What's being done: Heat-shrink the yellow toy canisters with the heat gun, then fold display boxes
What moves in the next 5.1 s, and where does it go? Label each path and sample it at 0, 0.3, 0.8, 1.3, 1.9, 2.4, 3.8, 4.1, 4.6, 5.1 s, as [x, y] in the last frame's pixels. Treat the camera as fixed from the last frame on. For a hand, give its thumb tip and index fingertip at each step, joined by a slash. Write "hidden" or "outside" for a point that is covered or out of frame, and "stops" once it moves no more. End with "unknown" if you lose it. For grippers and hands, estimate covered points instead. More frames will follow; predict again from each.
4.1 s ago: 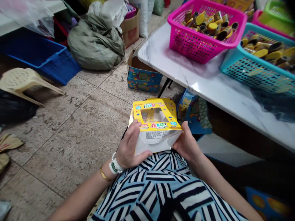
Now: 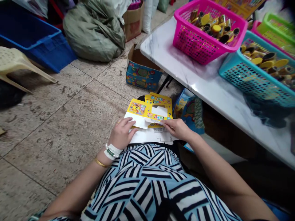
yellow display box with window: [148, 115] [150, 115] [153, 120] [158, 120] [150, 109] [158, 130] [157, 132] [154, 130] [156, 129] [153, 132]
left hand: [137, 129]/[136, 123] [137, 134]/[137, 127] [151, 141]/[150, 135] [158, 108]/[153, 113] [143, 94]/[136, 96] [156, 96]/[151, 101] [148, 124]/[150, 126] [142, 131]/[153, 124] [150, 118]/[151, 121] [153, 115]/[156, 116]
right hand: [165, 125]/[162, 125] [170, 126]/[167, 126] [172, 137]/[167, 136] [163, 132]/[161, 132] [174, 179]/[179, 181] [190, 135]/[189, 129] [169, 139]/[160, 121] [168, 136]/[159, 123] [189, 137]/[170, 116] [163, 134]/[177, 114]

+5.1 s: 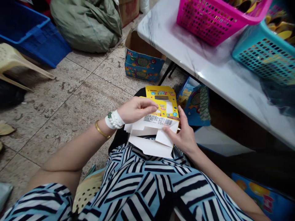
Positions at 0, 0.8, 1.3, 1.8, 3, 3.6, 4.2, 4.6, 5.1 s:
yellow display box with window: [154, 128] [154, 128] [155, 129] [155, 122] [154, 122] [151, 117] [153, 117] [155, 117] [161, 128]
left hand: [154, 110]/[157, 110] [133, 119]/[132, 111] [147, 170]/[151, 133] [152, 138]/[144, 113] [149, 150]/[150, 125] [149, 138]/[143, 113] [147, 126]/[139, 107] [145, 126]/[138, 105] [148, 130]/[138, 106]
right hand: [165, 129]/[180, 107] [175, 134]/[177, 116] [167, 132]/[182, 109] unknown

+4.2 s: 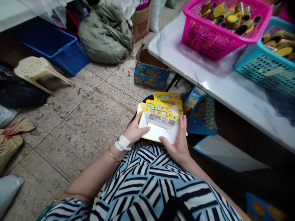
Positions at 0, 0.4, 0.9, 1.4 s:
yellow display box with window: [159, 122] [160, 122] [166, 131] [177, 132]
left hand: [153, 129]/[146, 112] [151, 129]/[145, 110] [154, 131]/[146, 110] [135, 159]/[139, 110]
right hand: [162, 137]/[181, 118] [164, 137]/[180, 119] [170, 147]/[202, 124] [190, 155]/[201, 132]

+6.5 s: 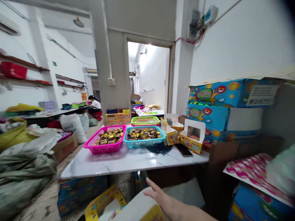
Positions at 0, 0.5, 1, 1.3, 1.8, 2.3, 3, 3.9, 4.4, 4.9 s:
yellow display box with window: [141, 209] [181, 111] [173, 116] stops
yellow display box with window: [105, 206] [105, 206] [105, 206] [105, 206] [105, 206] outside outside hidden hidden hidden
right hand: outside/[144, 192] [179, 124]/[190, 112] [150, 167]/[149, 159] outside/[129, 209] [128, 219]/[130, 199] [117, 208]/[117, 198] [113, 210]/[110, 201] outside outside [121, 200]/[121, 205]

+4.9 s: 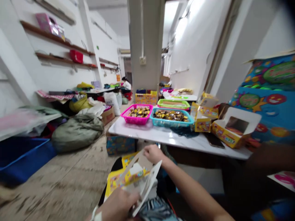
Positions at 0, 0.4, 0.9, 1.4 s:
yellow display box with window: [138, 178] [127, 177] [121, 174] [121, 170]
left hand: outside/[143, 209] [99, 190]/[106, 180] [128, 189]/[112, 164] [124, 179]/[118, 158]
right hand: [145, 154]/[145, 157] [142, 160]/[144, 164] [141, 154]/[143, 159] [141, 152]/[143, 157]

